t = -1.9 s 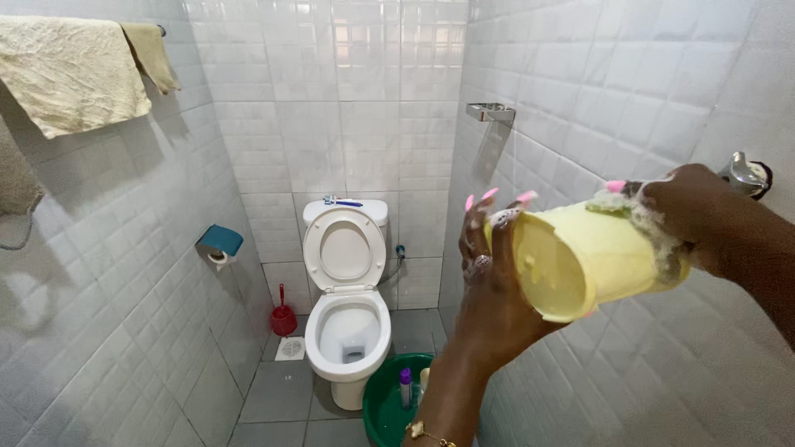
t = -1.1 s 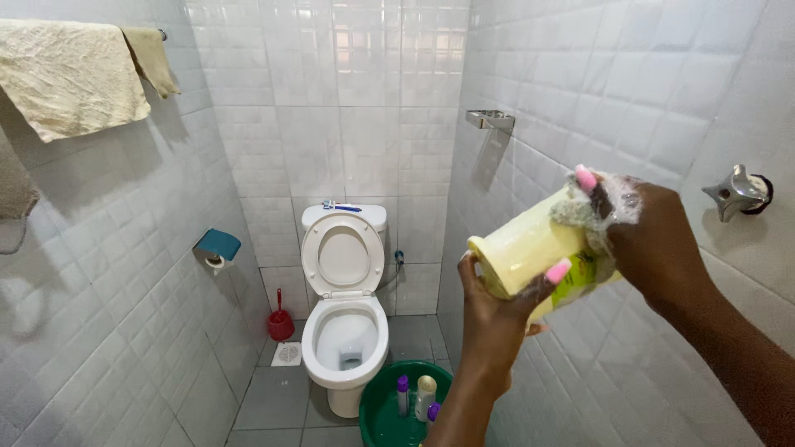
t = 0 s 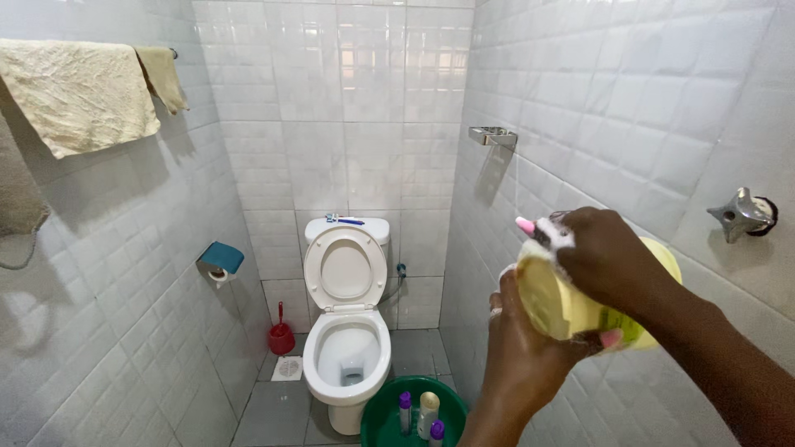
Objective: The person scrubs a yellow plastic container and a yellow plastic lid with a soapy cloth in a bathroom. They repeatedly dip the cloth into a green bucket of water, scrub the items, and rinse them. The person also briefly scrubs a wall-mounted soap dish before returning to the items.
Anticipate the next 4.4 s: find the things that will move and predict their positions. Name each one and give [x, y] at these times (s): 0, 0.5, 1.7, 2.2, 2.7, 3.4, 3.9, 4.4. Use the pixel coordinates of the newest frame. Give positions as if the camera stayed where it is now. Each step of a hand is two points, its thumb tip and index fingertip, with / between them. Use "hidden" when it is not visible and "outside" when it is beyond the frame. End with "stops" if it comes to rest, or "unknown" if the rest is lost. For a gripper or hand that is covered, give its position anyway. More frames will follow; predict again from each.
yellow plastic container: [578, 302] [560, 289] [549, 286] [549, 255] [565, 253] [544, 245] [560, 275] [569, 214]
soapy grey-green cloth: [544, 243] [554, 264] [565, 238] [626, 238] [624, 211] [642, 244] [558, 216] [572, 301]
left hand: [623, 338]/[530, 271] [569, 293]/[501, 270] [553, 268]/[511, 272] [511, 250]/[534, 273] [586, 272]/[511, 241] [518, 249]/[514, 258] [544, 230]/[524, 259] [486, 211]/[545, 223]
right hand: [550, 245]/[548, 241] [559, 265]/[547, 235] [559, 231]/[549, 214] [627, 236]/[636, 195] [633, 210]/[624, 190] [625, 227]/[616, 210] [556, 204]/[567, 198] [550, 286]/[536, 243]

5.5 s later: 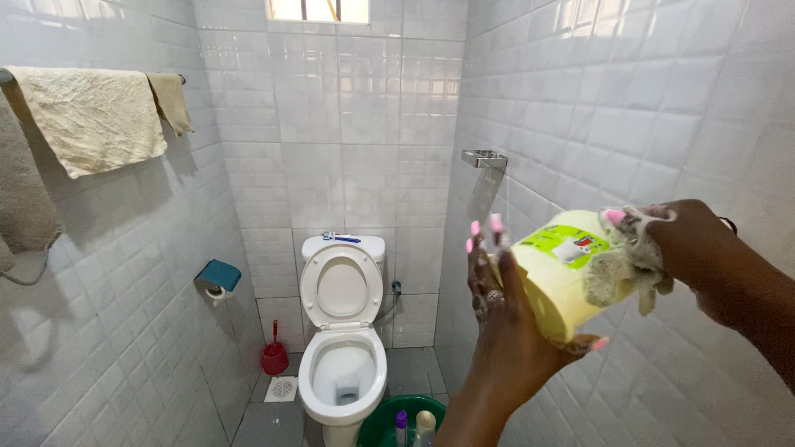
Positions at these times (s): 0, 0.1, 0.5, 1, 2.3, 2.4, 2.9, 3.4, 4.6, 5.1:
yellow plastic container: [565, 271] [576, 282] [569, 282] [555, 264] [595, 292] [585, 286] [584, 283] [558, 282] [563, 235] [555, 247]
soapy grey-green cloth: [625, 267] [630, 266] [630, 269] [623, 264] [581, 260] [580, 267] [584, 266] [598, 260] [550, 277] [634, 256]
left hand: [608, 343]/[499, 234] [598, 349]/[515, 241] [593, 333]/[512, 260] [581, 311]/[499, 252] [621, 320]/[555, 267] [607, 309]/[554, 265] [605, 318]/[547, 268] [570, 270]/[511, 266] [488, 239]/[517, 273] [511, 236]/[538, 266]
right hand: [640, 257]/[630, 249] [640, 259]/[630, 252] [654, 276]/[647, 274] [636, 245]/[615, 232] [583, 267]/[570, 231] [586, 276]/[562, 235] [585, 274]/[569, 244] [589, 256]/[569, 212] [554, 304]/[517, 241] [643, 260]/[642, 213]

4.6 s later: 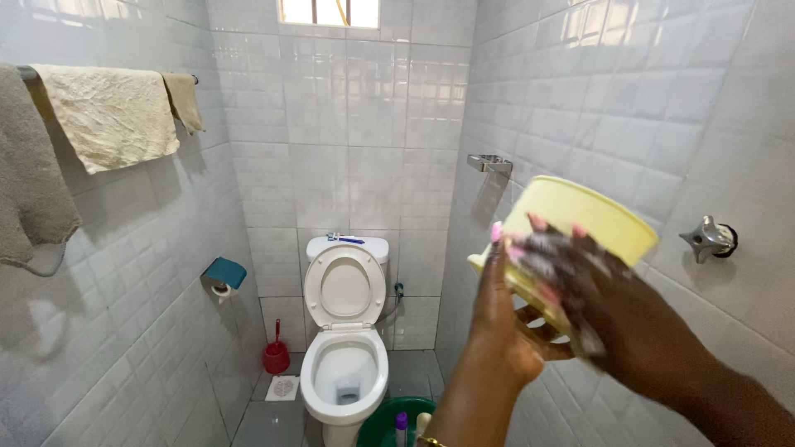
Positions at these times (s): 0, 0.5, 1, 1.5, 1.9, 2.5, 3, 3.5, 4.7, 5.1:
yellow plastic container: [571, 238] [564, 250] [584, 277] [586, 275] [595, 285] [581, 270] [607, 253] [575, 246] [592, 256] [628, 292]
soapy grey-green cloth: [559, 279] [642, 261] [616, 230] [644, 248] [595, 243] [639, 252] [572, 266] [605, 297] [650, 248] [677, 252]
left hand: [498, 241]/[525, 276] [521, 238]/[546, 269] [607, 279]/[536, 258] [608, 316]/[524, 252] [639, 333]/[541, 249] [597, 277]/[530, 261] [540, 222]/[566, 255] [491, 236]/[548, 262] [656, 321]/[569, 229] [615, 353]/[561, 240]
right hand: [562, 306]/[527, 244] [651, 265]/[650, 218] [645, 217]/[664, 177] [638, 233]/[623, 207] [575, 244]/[560, 235] [625, 261]/[598, 197] [583, 297]/[560, 233] [607, 309]/[557, 262] [669, 244]/[663, 188] [679, 252]/[659, 214]

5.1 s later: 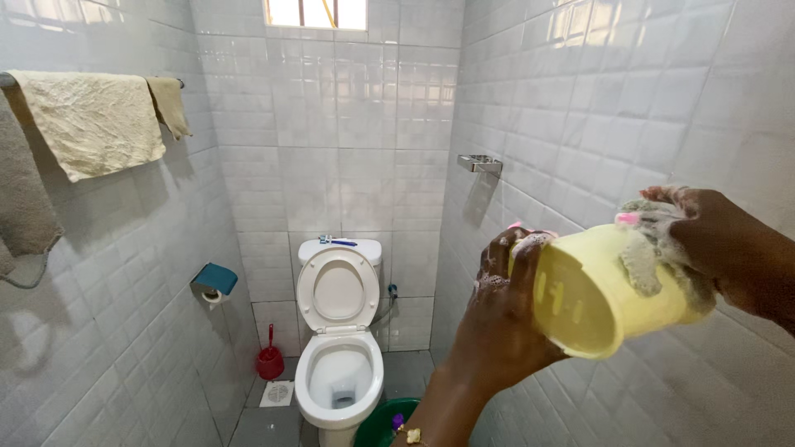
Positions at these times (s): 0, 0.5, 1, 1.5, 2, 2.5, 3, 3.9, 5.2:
yellow plastic container: [609, 289] [571, 268] [596, 312] [609, 307] [574, 295] [586, 305] [604, 269] [551, 273] hidden
soapy grey-green cloth: [656, 248] [642, 252] [592, 275] [611, 282] [586, 304] [585, 295] [549, 300] [609, 260] hidden
left hand: [598, 349]/[543, 240] [607, 316]/[522, 241] [613, 319]/[553, 274] [639, 350]/[551, 258] [563, 300]/[515, 272] [563, 298]/[525, 273] [500, 254]/[548, 280] [517, 253]/[540, 277] [525, 248]/[457, 244]
right hand: [658, 249]/[638, 211] [654, 229]/[660, 210] [593, 263]/[584, 241] [607, 272]/[582, 240] [575, 293]/[554, 254] [596, 288]/[561, 225] [554, 313]/[521, 255] [582, 252]/[565, 216] [585, 276]/[577, 304]

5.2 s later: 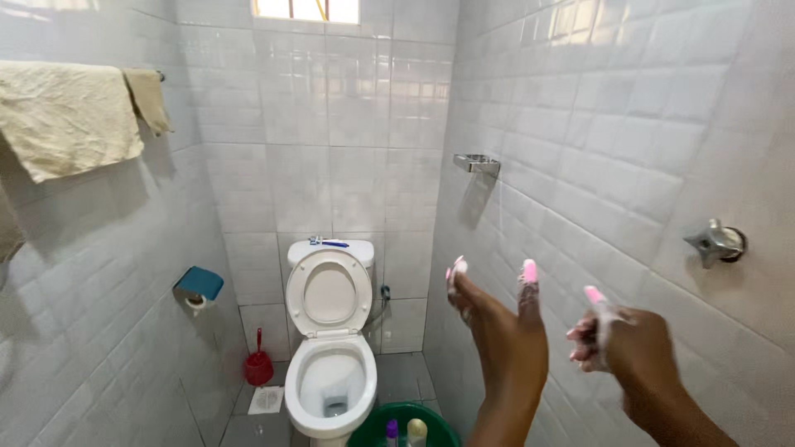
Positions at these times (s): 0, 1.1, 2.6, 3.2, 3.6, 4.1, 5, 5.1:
left hand: [531, 282]/[457, 278] [389, 373]/[399, 388] outside outside outside outside outside outside
right hand: [591, 306]/[584, 337] [549, 423]/[528, 433] outside outside outside outside outside outside

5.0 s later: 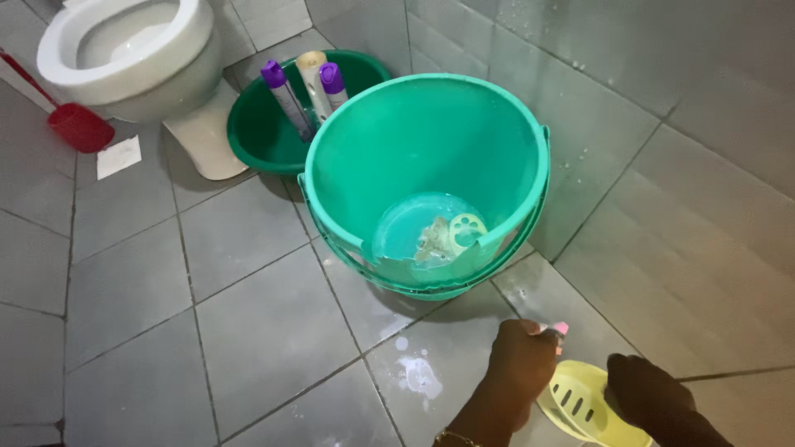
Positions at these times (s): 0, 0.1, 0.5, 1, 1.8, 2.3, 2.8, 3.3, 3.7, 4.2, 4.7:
yellow plastic container: [590, 405] [582, 410] [545, 419] [536, 407] hidden hidden hidden outside outside [238, 27] [272, 25]
soapy grey-green cloth: [434, 241] [434, 241] [434, 241] [434, 241] [434, 241] [434, 241] [434, 241] [434, 241] [434, 241] [453, 255] [467, 270]
left hand: [555, 333]/[552, 337] [551, 328]/[548, 334] [534, 328]/[532, 334] [527, 338]/[512, 337] [395, 223]/[414, 255] [218, 86]/[282, 169] [187, 30]/[251, 108] [194, 31]/[255, 95] [256, 35]/[281, 117] [276, 40]/[304, 94] [290, 33]/[317, 76]
right hand: [607, 390]/[620, 378] [605, 391]/[615, 383] [578, 393]/[590, 375] [575, 382]/[578, 374] [499, 223]/[521, 248] [409, 67]/[414, 98] [342, 23]/[353, 51] [379, 72]/[383, 107] [434, 208]/[431, 216] [458, 250]/[454, 249] [477, 273]/[481, 272]

